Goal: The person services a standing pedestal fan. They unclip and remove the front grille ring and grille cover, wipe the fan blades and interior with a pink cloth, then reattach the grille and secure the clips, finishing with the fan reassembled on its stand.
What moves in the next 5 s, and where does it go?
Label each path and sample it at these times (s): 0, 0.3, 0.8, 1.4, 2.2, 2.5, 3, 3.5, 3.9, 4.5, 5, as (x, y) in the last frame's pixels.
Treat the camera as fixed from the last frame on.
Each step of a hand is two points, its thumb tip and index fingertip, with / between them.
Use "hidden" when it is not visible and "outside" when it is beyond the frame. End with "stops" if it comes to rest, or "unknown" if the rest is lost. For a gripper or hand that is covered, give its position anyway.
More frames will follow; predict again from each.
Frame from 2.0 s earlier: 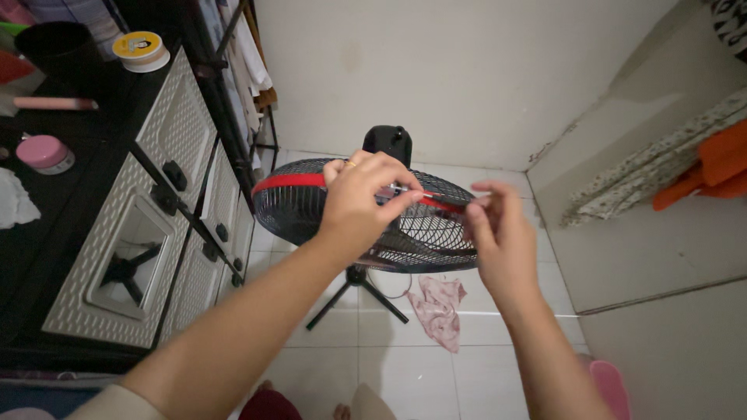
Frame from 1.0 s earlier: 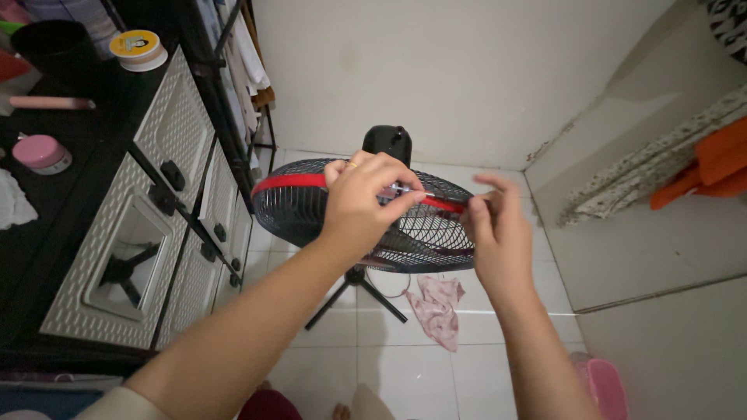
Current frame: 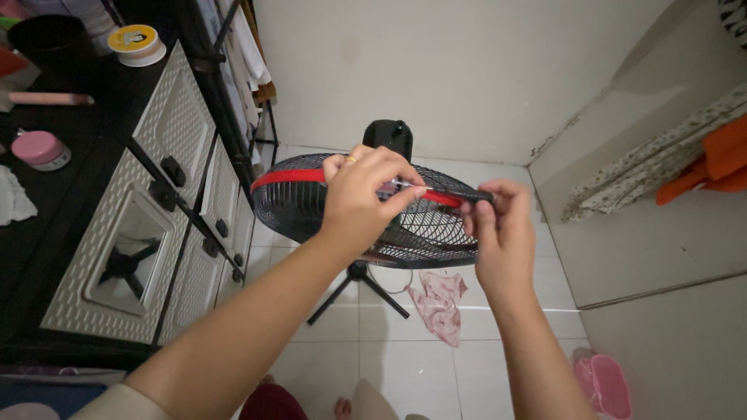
left hand: (424, 193)/(414, 190) (423, 193)/(415, 176) (423, 193)/(414, 191) (421, 193)/(411, 186) (419, 194)/(407, 172) (419, 195)/(407, 174) (418, 193)/(406, 179) (420, 194)/(409, 187) (417, 194)/(408, 179) (416, 192)/(404, 176) (412, 197)/(405, 183)
right hand: (481, 199)/(483, 186) (484, 190)/(478, 208) (474, 205)/(485, 184) (483, 183)/(474, 218) (479, 199)/(481, 190) (480, 191)/(478, 193) (486, 177)/(483, 200) (483, 189)/(476, 187) (480, 198)/(479, 190) (477, 192)/(475, 212) (455, 203)/(462, 195)

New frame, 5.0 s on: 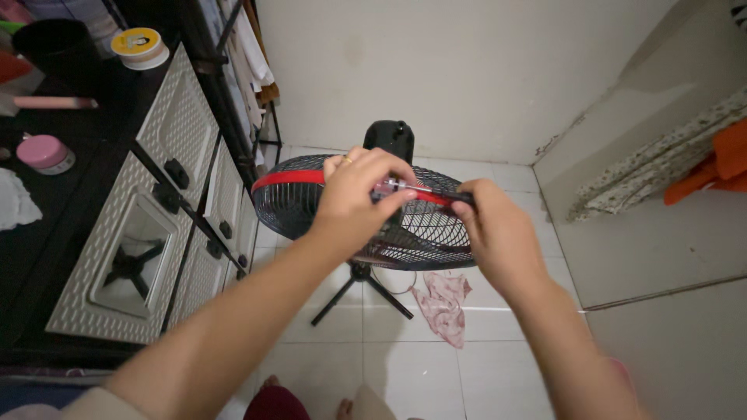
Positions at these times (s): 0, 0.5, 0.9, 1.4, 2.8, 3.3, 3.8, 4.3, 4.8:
small black-handled screwdriver: (453, 195) (436, 195) (434, 201) (432, 206) (439, 204) (445, 198) (445, 201) (439, 203) (446, 207)
left hand: (415, 197)/(408, 183) (386, 199)/(383, 183) (385, 200)/(382, 184) (406, 205)/(405, 192) (405, 203)/(395, 189) (408, 201)/(411, 191) (406, 205)/(396, 190) (406, 201)/(396, 187) (410, 200)/(408, 190)
right hand: (457, 203)/(465, 195) (444, 209)/(458, 201) (443, 203)/(451, 228) (444, 197)/(447, 229) (458, 207)/(460, 218) (469, 193)/(463, 200) (458, 213)/(468, 203) (456, 205)/(463, 221) (462, 200)/(458, 230)

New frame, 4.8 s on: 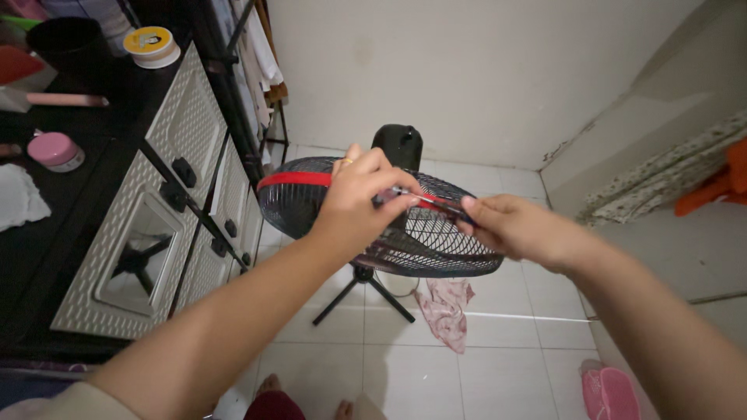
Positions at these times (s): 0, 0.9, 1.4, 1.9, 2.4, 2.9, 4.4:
small black-handled screwdriver: (453, 211) (443, 209) (451, 205) (453, 195) (432, 197) (430, 198) (429, 212)
left hand: (416, 204)/(414, 193) (409, 208)/(404, 194) (413, 205)/(409, 192) (414, 196)/(408, 189) (393, 201)/(385, 185) (393, 198)/(386, 184) (401, 205)/(394, 191)
right hand: (468, 204)/(464, 235) (455, 219)/(470, 219) (457, 196)/(466, 223) (458, 207)/(461, 192) (439, 208)/(456, 208) (441, 194)/(449, 212) (443, 206)/(435, 230)

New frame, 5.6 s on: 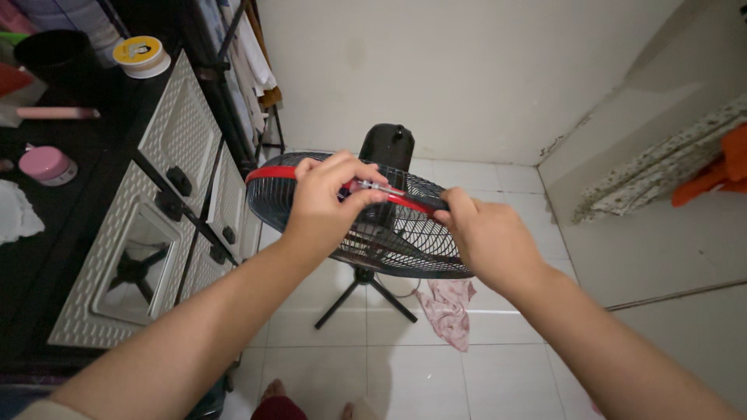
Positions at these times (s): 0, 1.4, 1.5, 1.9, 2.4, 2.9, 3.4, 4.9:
small black-handled screwdriver: (426, 201) (442, 200) (440, 198) (430, 179) (554, 212) (546, 266) (526, 243) (343, 161)
gray power cord: (412, 293) (412, 293) (412, 293) (412, 293) (412, 293) hidden hidden (412, 187)
left hand: (384, 200)/(379, 186) (394, 201)/(392, 188) (383, 201)/(386, 179) (383, 204)/(387, 186) (356, 246)/(366, 178) (330, 232)/(336, 165) (384, 183)/(388, 146) (357, 175)/(350, 187)
right hand: (436, 215)/(448, 202) (451, 211)/(459, 192) (454, 210)/(455, 192) (449, 165)/(463, 172) (559, 209)/(541, 221) (542, 234)/(545, 237) (534, 205)/(531, 203) (456, 146)/(450, 153)

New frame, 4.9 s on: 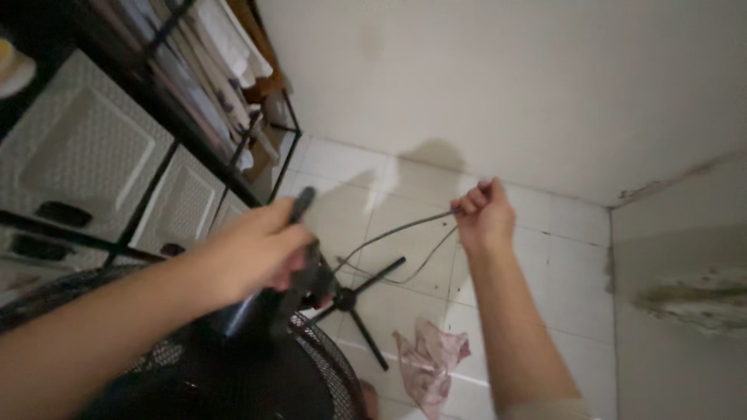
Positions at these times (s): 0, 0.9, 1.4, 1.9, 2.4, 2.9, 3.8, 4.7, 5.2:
small black-handled screwdriver: (300, 208) (341, 245) (202, 4) (151, 92) (123, 141) (105, 172) outside outside outside
black pedestal fan with red rim: (216, 350) (216, 350) (216, 350) (216, 350) (216, 350) (216, 350) (232, 357) (240, 349) (240, 349)
gray power cord: (426, 220) (602, 77) (457, 203) (359, 269) (334, 270) (336, 260) hidden (298, 297) (298, 297)
left hand: (311, 231)/(304, 242) (352, 274)/(349, 280) outside/(283, 14) (233, 175)/(241, 172) (254, 206)/(254, 213) (127, 184)/(139, 185) outside (165, 371)/(136, 311) outside/(127, 359)
right hand: (495, 182)/(484, 191) outside (313, 101)/(335, 148) (381, 305)/(400, 308) (367, 308)/(370, 303) (341, 231)/(355, 221) (321, 242)/(332, 215) outside/(435, 377) outside

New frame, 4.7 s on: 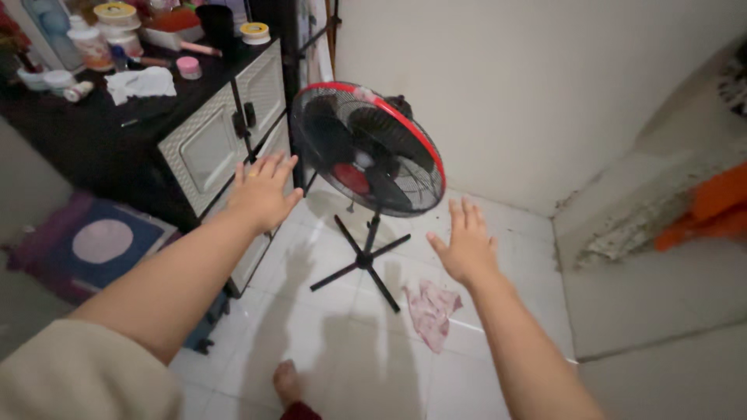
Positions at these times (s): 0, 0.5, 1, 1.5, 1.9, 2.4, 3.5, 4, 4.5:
left hand: (301, 193)/(292, 157) (296, 215)/(285, 179) (249, 220)/(235, 180) (252, 219)/(244, 176) (270, 221)/(263, 179) (271, 215)/(265, 175) (289, 171)/(278, 132) (295, 170)/(283, 128) (300, 182)/(288, 145)
right hand: (428, 238)/(456, 200) (443, 305)/(481, 262) (421, 288)/(454, 240) (444, 282)/(482, 232) (448, 291)/(486, 243) (451, 287)/(487, 240) (433, 250)/(463, 199) (439, 246)/(483, 197) (438, 256)/(489, 208)

